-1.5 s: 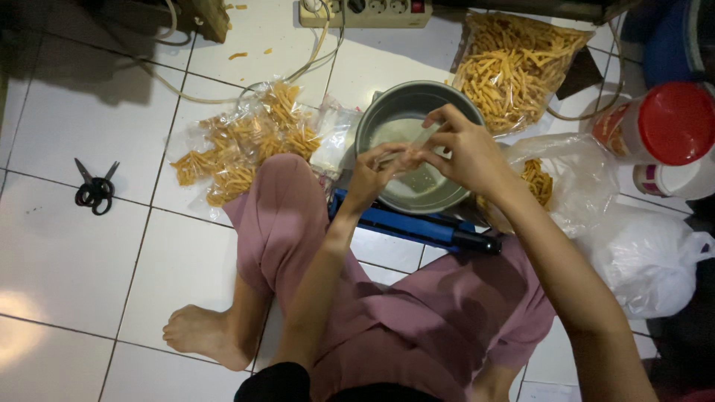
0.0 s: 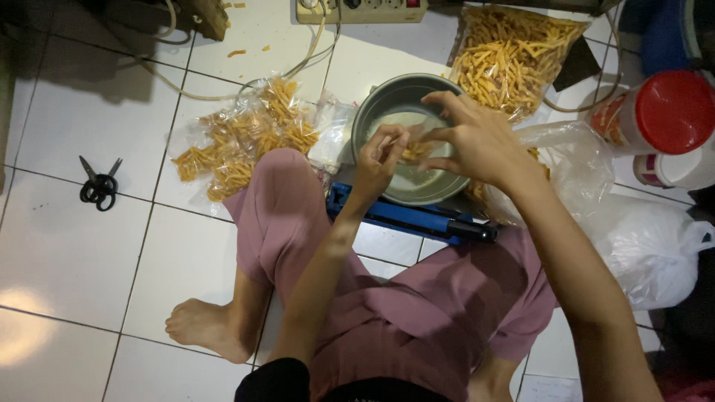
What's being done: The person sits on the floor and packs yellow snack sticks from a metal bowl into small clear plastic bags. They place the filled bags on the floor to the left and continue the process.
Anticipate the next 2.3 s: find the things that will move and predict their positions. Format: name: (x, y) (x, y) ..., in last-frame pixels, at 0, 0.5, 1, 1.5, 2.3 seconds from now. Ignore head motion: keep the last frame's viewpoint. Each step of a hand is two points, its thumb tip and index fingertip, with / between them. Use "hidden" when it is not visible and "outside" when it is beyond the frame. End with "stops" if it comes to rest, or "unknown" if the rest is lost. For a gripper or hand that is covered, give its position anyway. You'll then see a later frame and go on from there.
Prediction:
left hand: (408, 138)/(408, 136) (406, 135)/(408, 133) (409, 137)/(411, 136) (407, 141)/(408, 140) (421, 147)/(423, 145)
right hand: (425, 170)/(425, 145) (417, 174)/(419, 143) (439, 125)/(431, 139) (430, 135)/(423, 129) (438, 172)/(443, 159)

